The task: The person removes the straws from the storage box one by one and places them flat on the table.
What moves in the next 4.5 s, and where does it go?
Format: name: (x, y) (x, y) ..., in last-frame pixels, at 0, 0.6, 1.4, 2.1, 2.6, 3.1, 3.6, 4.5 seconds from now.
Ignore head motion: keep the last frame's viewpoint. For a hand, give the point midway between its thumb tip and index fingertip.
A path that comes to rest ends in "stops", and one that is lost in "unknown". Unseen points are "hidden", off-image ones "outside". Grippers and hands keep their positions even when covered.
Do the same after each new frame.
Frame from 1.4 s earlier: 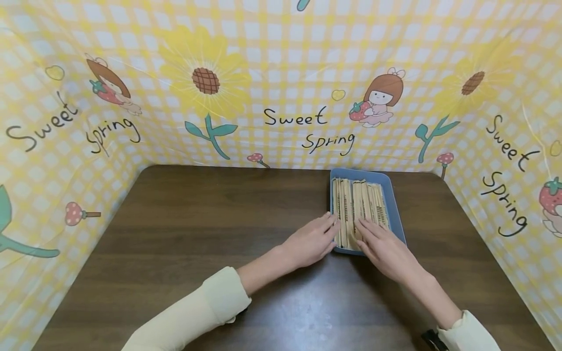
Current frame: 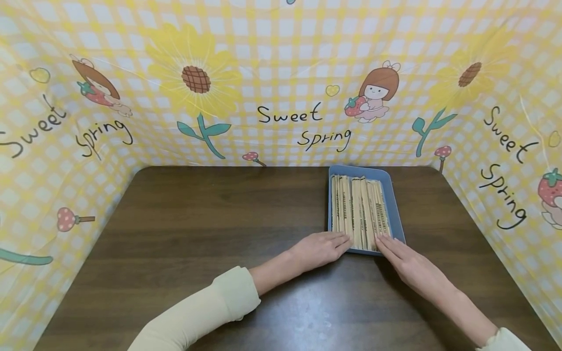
blue plastic tray: (365, 210) (363, 211) (353, 210) (334, 212) (322, 216) (310, 221) (304, 224) (304, 225)
left hand: (335, 242) (330, 241) (322, 243) (305, 247) (293, 254) (282, 262) (275, 266) (273, 266)
right hand: (375, 247) (377, 253) (368, 252) (349, 253) (337, 257) (327, 263) (321, 267) (322, 267)

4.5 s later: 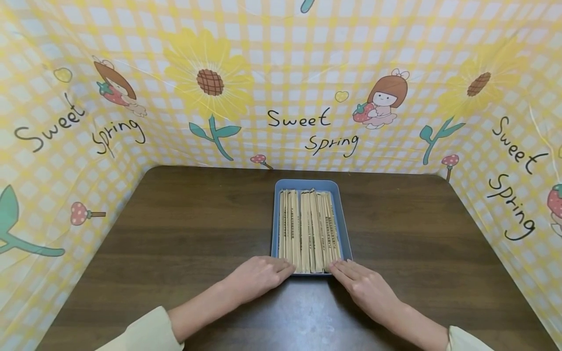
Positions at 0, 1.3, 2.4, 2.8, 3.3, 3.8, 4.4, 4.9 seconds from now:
right hand: (327, 269) (326, 269) (316, 232) (313, 227) (307, 226) (300, 227) stops

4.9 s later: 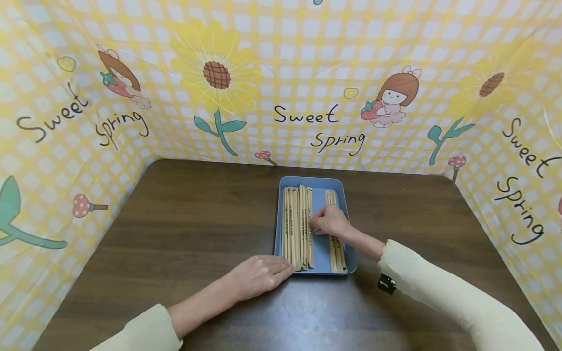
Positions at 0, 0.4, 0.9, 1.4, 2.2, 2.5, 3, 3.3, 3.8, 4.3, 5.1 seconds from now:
paper-wrapped straw: hidden (312, 227) (314, 228) (316, 228) (351, 225) (365, 228) (378, 235) (382, 238) (385, 237) (386, 237) (384, 233)
right hand: (300, 223) (300, 225) (301, 226) (304, 222) (337, 220) (352, 223) (366, 232) (369, 235) (373, 236) (376, 235) (343, 218)

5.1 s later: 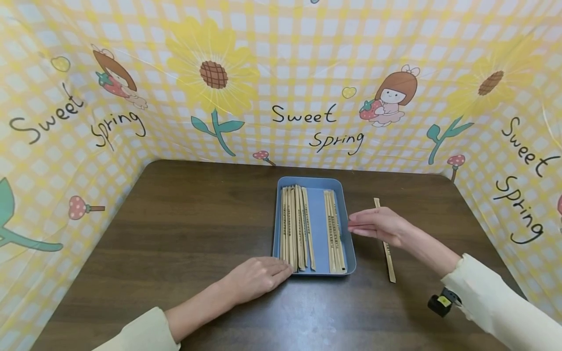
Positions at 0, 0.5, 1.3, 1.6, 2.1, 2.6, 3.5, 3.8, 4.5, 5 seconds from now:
paper-wrapped straw: (309, 228) (309, 228) (309, 228) (309, 228) (307, 228) (307, 228) (311, 224) (323, 221) (361, 221) (385, 231)
right hand: (341, 218) (322, 221) (303, 228) (300, 228) (297, 228) (298, 229) (304, 224) (317, 221) (349, 219) (374, 230)

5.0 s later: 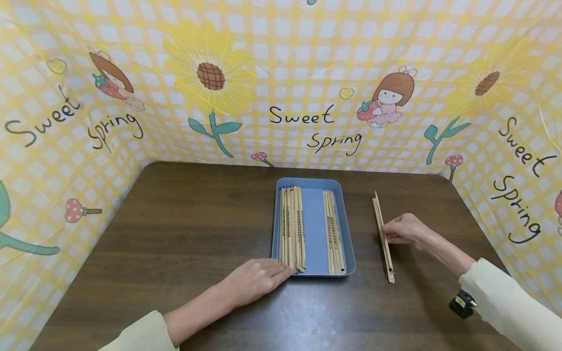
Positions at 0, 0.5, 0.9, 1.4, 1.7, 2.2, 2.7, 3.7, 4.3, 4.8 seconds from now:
paper-wrapped straw: (328, 231) (328, 231) (328, 231) (328, 231) (328, 231) (328, 231) (328, 231) (319, 231) (316, 230) (317, 226)
right hand: (372, 230) (376, 235) (375, 236) (373, 227) (355, 221) (331, 221) (322, 226) (312, 226) (306, 228) (310, 224)

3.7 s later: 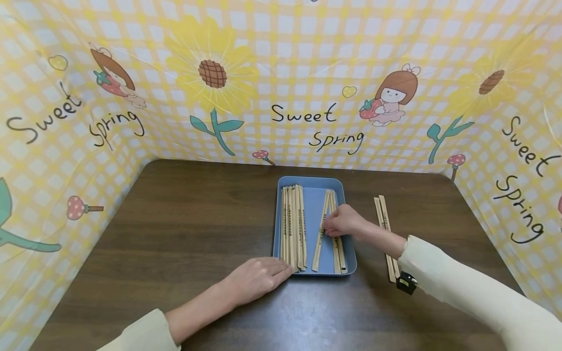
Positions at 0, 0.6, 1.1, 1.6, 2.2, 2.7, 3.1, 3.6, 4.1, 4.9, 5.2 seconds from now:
paper-wrapped straw: (321, 230) (318, 229) (319, 225) (332, 220) (360, 221) (383, 225) (393, 231) stops
right hand: (314, 225) (308, 227) (312, 223) (323, 217) (349, 218) (370, 222) (380, 228) (382, 230) (382, 233) (374, 223) (354, 221)

